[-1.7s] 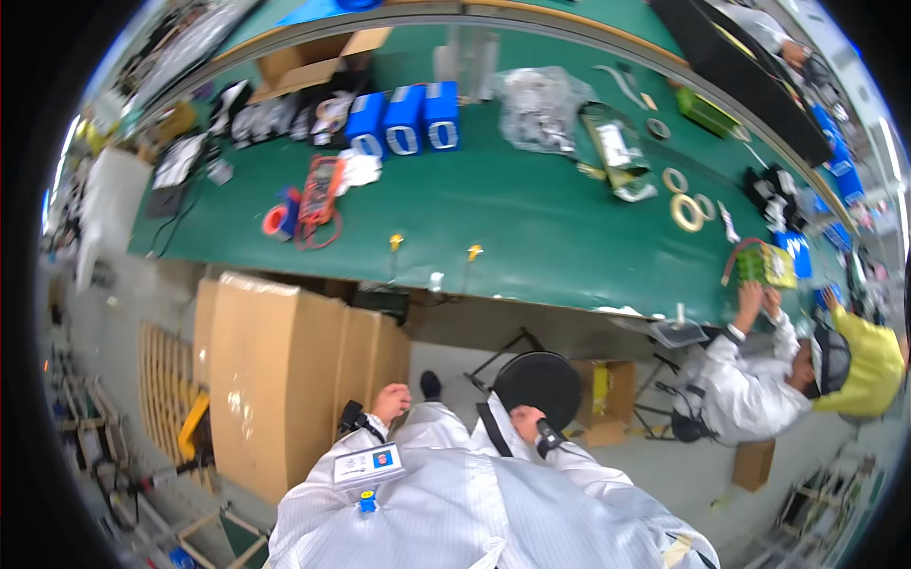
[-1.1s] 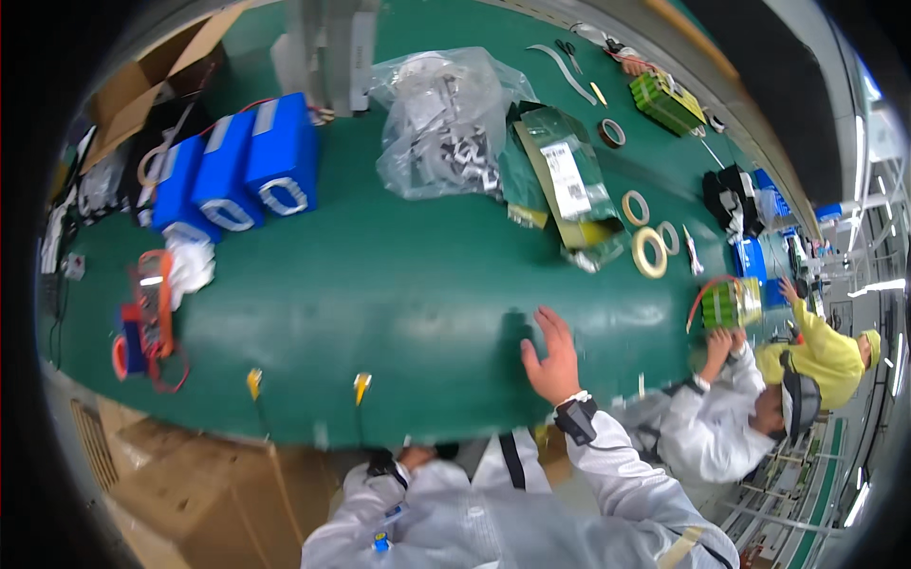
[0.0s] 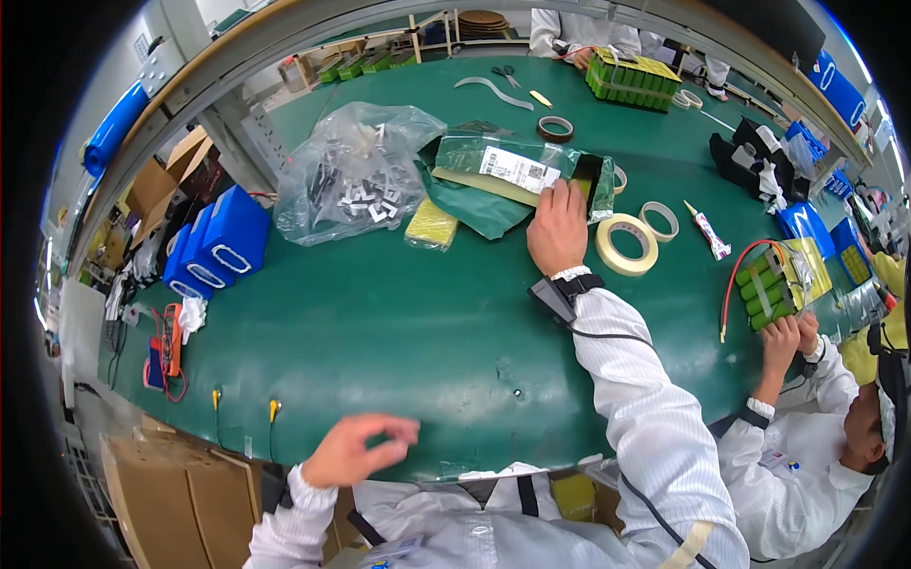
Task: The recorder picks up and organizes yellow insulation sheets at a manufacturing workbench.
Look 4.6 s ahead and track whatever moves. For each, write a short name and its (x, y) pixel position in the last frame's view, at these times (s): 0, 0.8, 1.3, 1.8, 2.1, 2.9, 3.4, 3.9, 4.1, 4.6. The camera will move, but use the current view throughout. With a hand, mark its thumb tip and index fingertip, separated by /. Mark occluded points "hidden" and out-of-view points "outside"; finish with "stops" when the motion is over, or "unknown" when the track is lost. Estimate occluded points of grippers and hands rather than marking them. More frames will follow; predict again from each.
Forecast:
green plastic mailer bag with white label: (515, 178) (500, 140) (507, 137) (505, 151) (470, 144) (448, 167) stops
yellow insulation sheet: hidden (503, 126) (516, 134) (507, 137) (453, 137) (404, 114) (405, 367) (366, 377) (388, 375) (396, 369)
left hand: (404, 451)/(414, 431) (470, 349)/(474, 340) (472, 350)/(477, 339) (481, 345)/(485, 338) (479, 345)/(483, 338) (487, 343)/(489, 335) (442, 543)/(466, 525) (372, 446)/(358, 408) (364, 434)/(349, 395) (420, 402)/(420, 350)
right hand: (546, 212)/(550, 191) (540, 166)/(534, 127) (552, 166)/(545, 137) (542, 163)/(546, 147) (488, 165)/(498, 155) (436, 94)/(449, 95) (455, 335)/(450, 323) (443, 434)/(447, 388) unknown

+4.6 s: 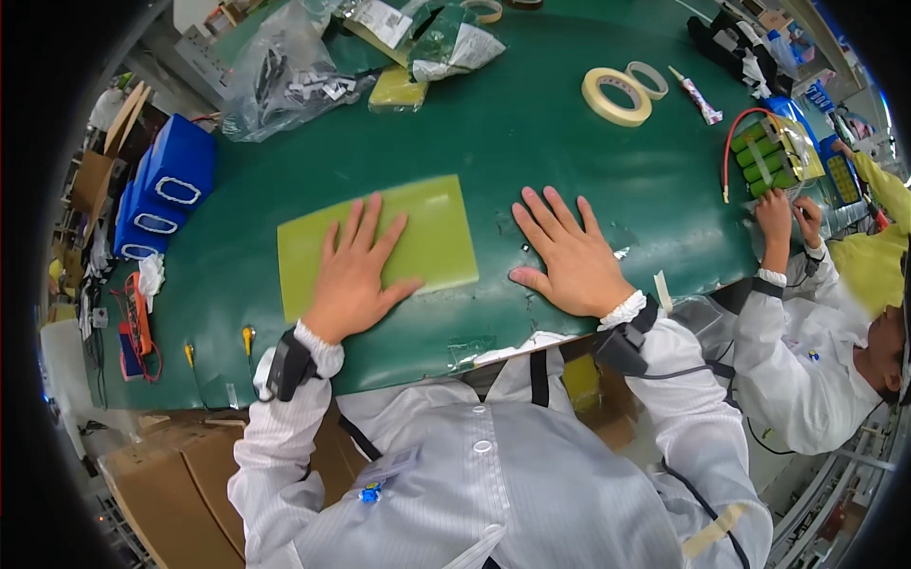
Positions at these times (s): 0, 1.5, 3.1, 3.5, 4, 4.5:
yellow insulation sheet: (379, 248) (395, 217) (410, 216) stops
left hand: (412, 284)/(403, 223) (352, 267)/(327, 193) unknown
right hand: (521, 270)/(528, 205) (475, 196)/(481, 147) (464, 202)/(476, 145) stops

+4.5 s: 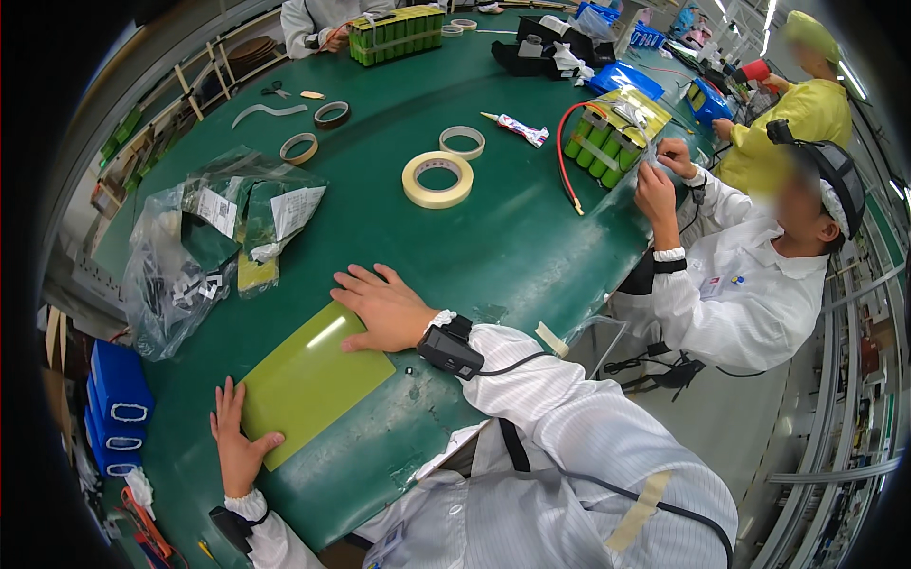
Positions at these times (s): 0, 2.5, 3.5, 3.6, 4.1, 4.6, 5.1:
plastic-wrapped pack of yellow sheets: hidden hidden hidden hidden (547, 418) (547, 418) (527, 419)
left hand: (284, 444)/(241, 387) (284, 444)/(240, 388) (272, 437)/(239, 389) (272, 435)/(240, 387) (465, 432)/(470, 385) (433, 414)/(467, 353) (407, 413)/(430, 348)
right hand: (350, 349)/(339, 293) (352, 349)/(339, 295) (376, 340)/(361, 282) (405, 344)/(391, 283) (590, 433)/(587, 431) (549, 438)/(548, 439) (534, 420)/(540, 418)

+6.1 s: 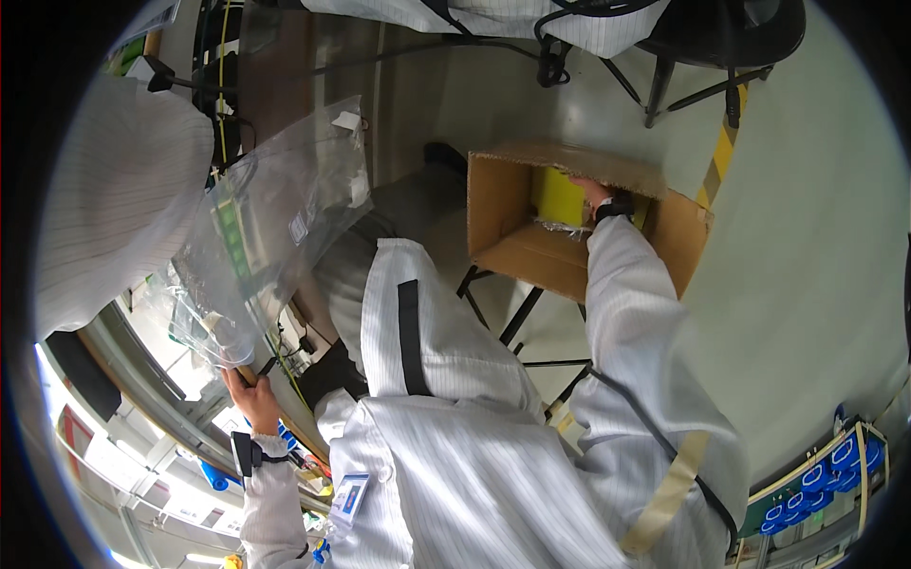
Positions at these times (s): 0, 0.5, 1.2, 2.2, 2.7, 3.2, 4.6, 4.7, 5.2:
small open cardboard box: (584, 220) (584, 220) (591, 223) (589, 210) (589, 221) (585, 215) (584, 244) (576, 241) (572, 227)
left hand: (256, 382)/(228, 353) (257, 372)/(230, 342) (258, 374)/(234, 344) (273, 374)/(234, 338) (261, 377)/(235, 344) (260, 385)/(233, 359) (269, 356)/(237, 317) (263, 375)/(228, 339) (265, 370)/(228, 333)
right hand: (565, 176)/(567, 173) (541, 217)/(558, 203) (617, 189)/(621, 189) (640, 178)/(636, 168) (625, 192)/(628, 181) (621, 190)/(629, 179) (653, 234)/(661, 238) (620, 237)/(628, 237) (627, 221)/(635, 211)

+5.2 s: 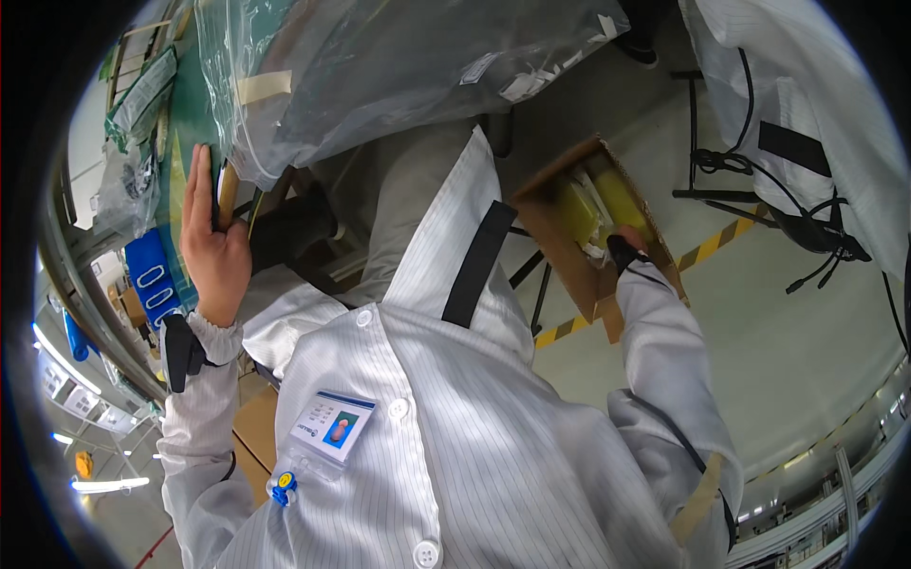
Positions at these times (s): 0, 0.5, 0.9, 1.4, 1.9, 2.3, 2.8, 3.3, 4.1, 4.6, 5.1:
yellow insulation sheet: hidden hidden hidden hidden hidden hidden (594, 201) (600, 199) (629, 215) (139, 264) (220, 195)
plastic-wrapped pack of yellow sheets: (587, 211) (592, 206) (593, 207) (558, 224) (560, 223) (562, 223) (572, 222) (572, 222) hidden hidden hidden
left hand: (225, 222)/(208, 143) (224, 227)/(208, 147) (225, 224)/(210, 144) (221, 234)/(204, 154) (222, 232)/(206, 152) (222, 236)/(204, 159) (229, 213)/(206, 161) (226, 213)/(197, 163) (270, 208)/(246, 141) (164, 274)/(162, 256) (178, 274)/(180, 255)
right hand: (607, 242)/(614, 237) (590, 234)/(620, 226) (581, 215)/(592, 219) (569, 242)/(578, 229) (564, 246)/(572, 229) (569, 224)/(571, 220) (593, 211)/(606, 208) (602, 212)/(614, 207) (640, 229)/(651, 231) (110, 276)/(101, 202) (214, 177)/(196, 130)

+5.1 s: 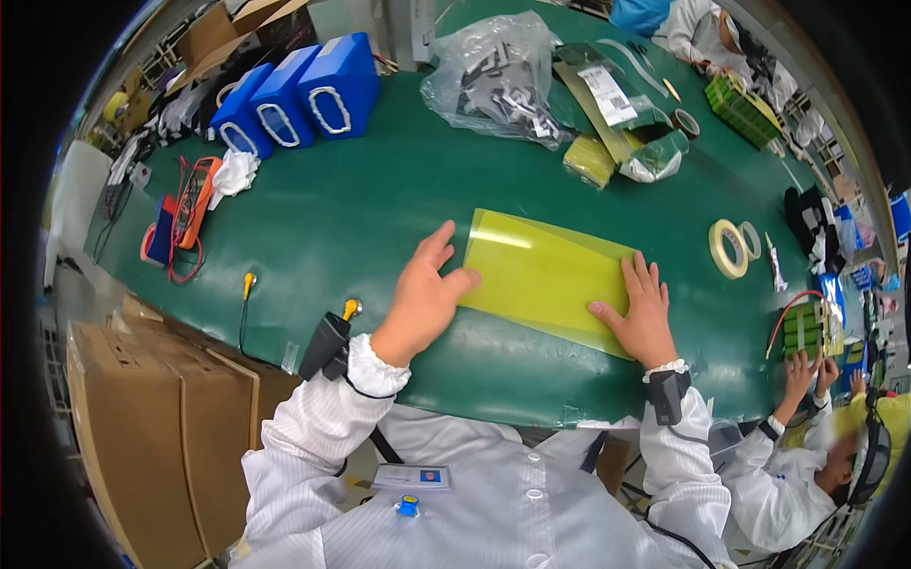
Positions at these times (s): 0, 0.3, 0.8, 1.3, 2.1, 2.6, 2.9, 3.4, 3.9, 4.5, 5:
yellow insulation sheet: (547, 279) (549, 280) (569, 289) (560, 272) (560, 252) (560, 255) (556, 255) (553, 252) (571, 253) (566, 259) (570, 243)
yellow insulation sheet: (547, 283) (547, 284) (566, 290) (558, 274) (559, 255) (559, 258) (555, 257) (550, 254) (568, 253) (565, 256) (567, 245)
left hand: (471, 269)/(451, 226) (462, 244)/(456, 229) (445, 270)/(445, 243) (434, 265)/(435, 250) (437, 244)/(429, 229) (441, 251)/(435, 239) (443, 250)/(438, 239) (432, 242)/(431, 233) (449, 227)/(455, 223) (446, 226)/(455, 226) (444, 224)/(447, 213)
right hand: (596, 306)/(627, 261) (594, 306)/(626, 259) (637, 303)/(647, 273) (647, 288)/(649, 274) (646, 284)/(656, 271) (648, 285)/(657, 273) (646, 283)/(651, 275) (635, 285)/(638, 285) (651, 284)/(651, 287) stops

